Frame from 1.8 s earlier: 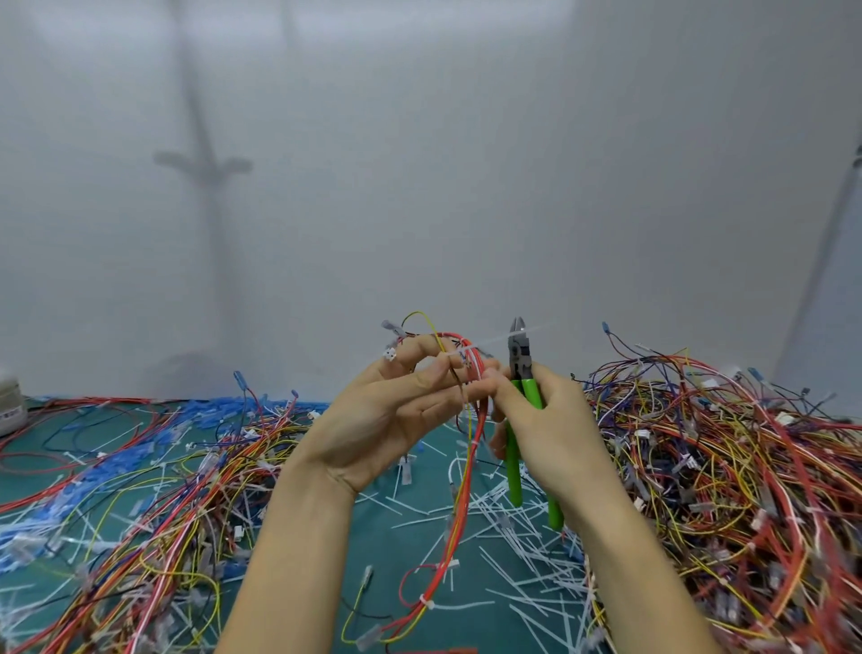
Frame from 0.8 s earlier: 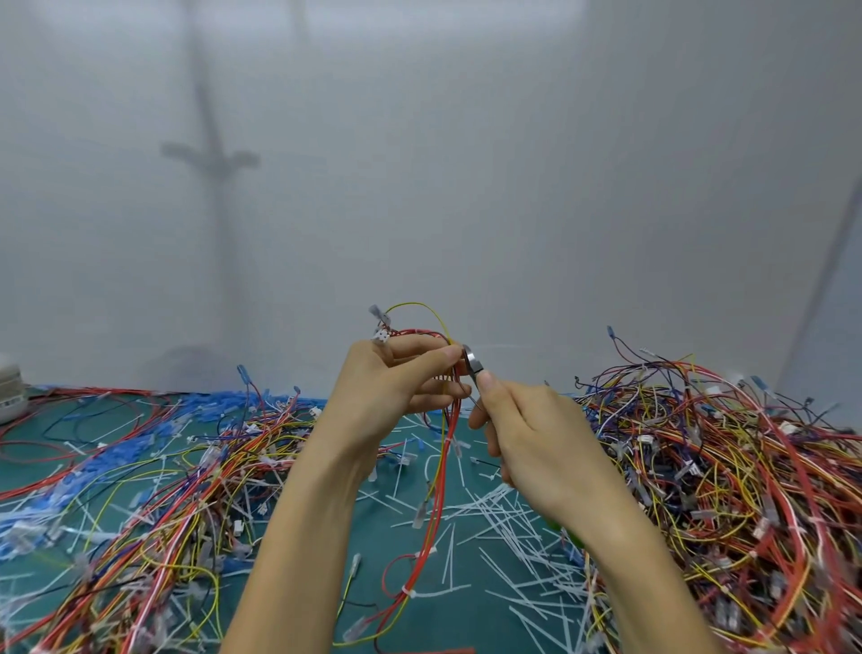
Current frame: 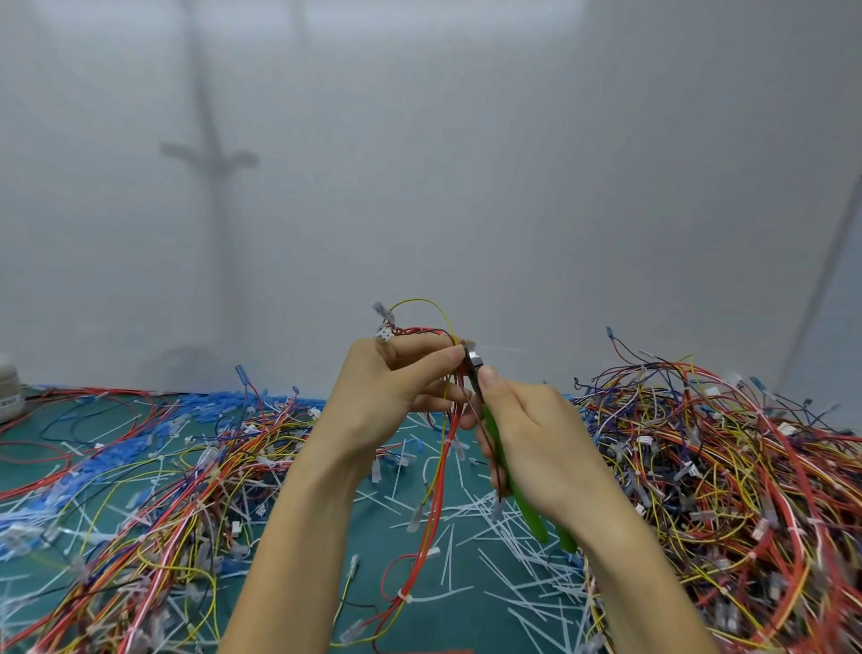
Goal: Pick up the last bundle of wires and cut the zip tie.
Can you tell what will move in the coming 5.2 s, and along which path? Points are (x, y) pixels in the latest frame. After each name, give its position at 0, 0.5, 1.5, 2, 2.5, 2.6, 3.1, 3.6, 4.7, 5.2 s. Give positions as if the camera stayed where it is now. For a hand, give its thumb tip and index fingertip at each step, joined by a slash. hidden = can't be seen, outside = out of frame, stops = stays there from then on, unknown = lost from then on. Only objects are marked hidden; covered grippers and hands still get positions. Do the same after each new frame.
red multicolored wire bundle: (450, 421) (448, 405) (483, 401) (455, 402) (421, 392) (420, 386) (434, 368) (436, 359) (437, 363) (460, 345)
green-handled wire cutters: (494, 432) (521, 405) (535, 388) (513, 403) (515, 412) (510, 426) (471, 421) (473, 423) (487, 421) (515, 393)
left hand: (460, 351)/(473, 352) (435, 324)/(444, 340) (422, 405)/(383, 385) (466, 417)/(460, 428) (427, 354)/(441, 361) (421, 349)/(437, 351) (436, 352)/(451, 352) (442, 348)/(459, 337) (434, 336)/(439, 341) (470, 416)/(457, 319)
right hand: (483, 361)/(474, 431) (482, 355)/(473, 394) (486, 377)/(490, 390) (466, 385)/(470, 391) (477, 377)/(472, 410) (490, 364)/(473, 409) (467, 374)/(452, 441) (468, 367)/(452, 436) (428, 427)/(446, 429) (470, 364)/(467, 370)

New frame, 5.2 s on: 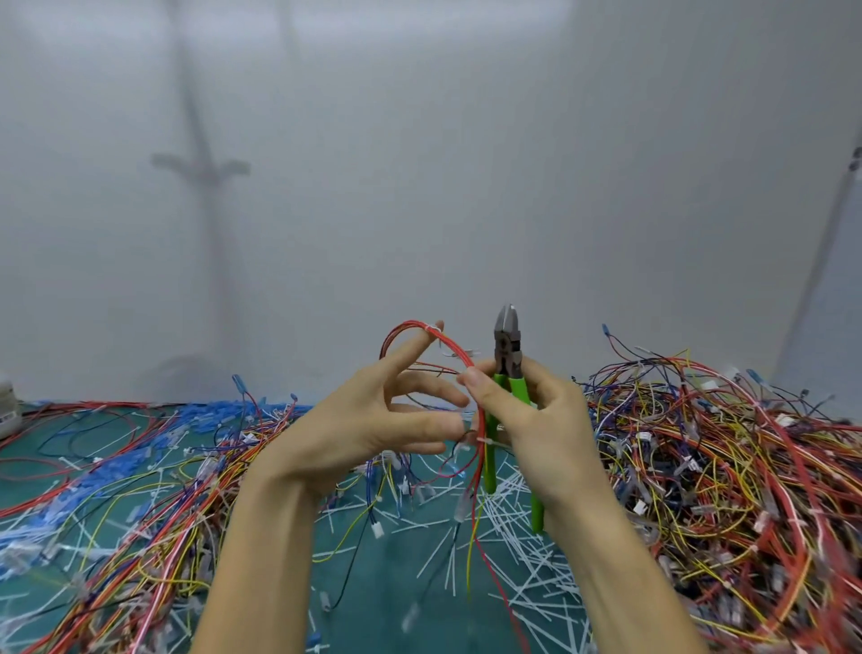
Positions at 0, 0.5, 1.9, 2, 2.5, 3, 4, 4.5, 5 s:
red multicolored wire bundle: (455, 348) (451, 349) (401, 323) (403, 323) (385, 331) (391, 356) (486, 416) (479, 430) (434, 391)
green-handled wire cutters: (512, 394) (513, 394) (482, 435) (484, 437) (488, 439) (565, 536) (508, 549) stops
left hand: (468, 418)/(452, 322) (485, 430)/(453, 326) (439, 359)/(390, 310) (439, 358)/(390, 311) (428, 370)/(376, 325) (407, 360)/(410, 351) (456, 461)/(516, 470) (397, 366)/(419, 374) (439, 355)/(462, 340)
right hand: (466, 366)/(463, 372) (458, 368)/(473, 383) (471, 374)/(458, 438) (470, 374)/(459, 440) (477, 382)/(471, 447) (468, 509)/(495, 491) (534, 339)/(481, 369) (467, 408)/(477, 376) (443, 476)/(446, 457)

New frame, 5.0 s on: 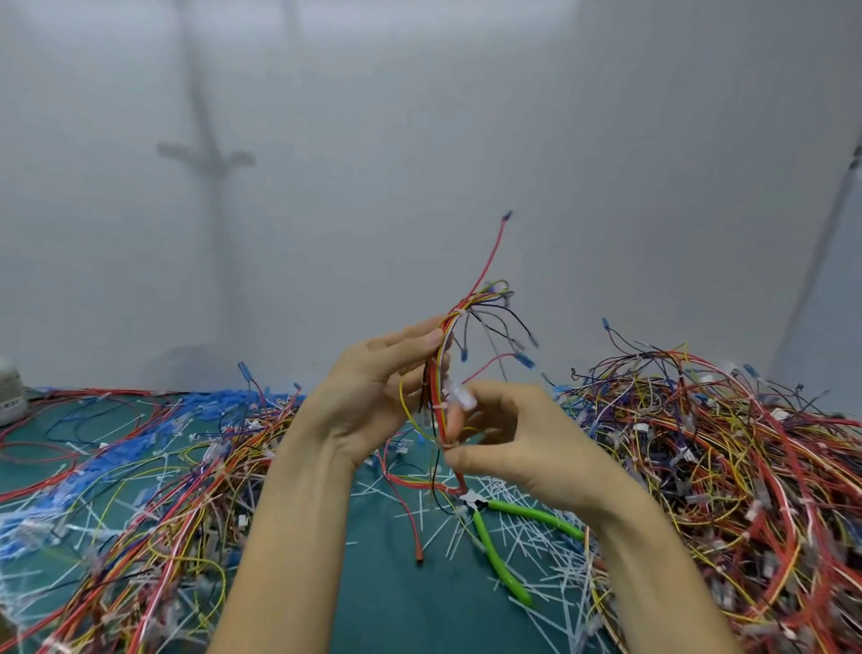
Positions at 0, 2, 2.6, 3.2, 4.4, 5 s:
red multicolored wire bundle: (438, 378) (553, 386) (477, 373) (448, 340) (424, 260) (412, 337)
left hand: (443, 342)/(465, 329) (474, 325)/(509, 380) (510, 336)/(509, 354) (400, 300)/(417, 300) (321, 296)/(335, 298) (385, 296)/(410, 298)
right hand: (445, 460)/(449, 441) (564, 321)/(547, 306) (534, 320)/(494, 295) (464, 400)/(465, 382) (529, 347)/(505, 345) (517, 404)/(486, 370)

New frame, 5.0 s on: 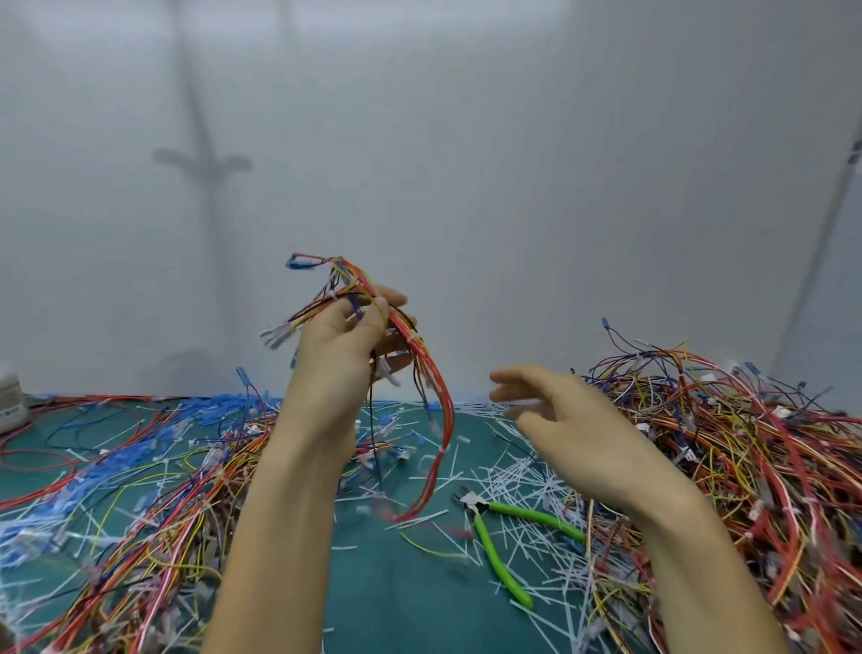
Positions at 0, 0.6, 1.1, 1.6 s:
red multicolored wire bundle: (408, 340) (495, 367) (681, 301) (695, 406)
left hand: (381, 299)/(406, 301) (483, 322)/(499, 307) (609, 440)/(591, 450) (724, 466)/(709, 464)
right hand: (516, 406)/(484, 372) (486, 329)/(477, 324) (688, 213)/(681, 195) (689, 328)/(685, 326)

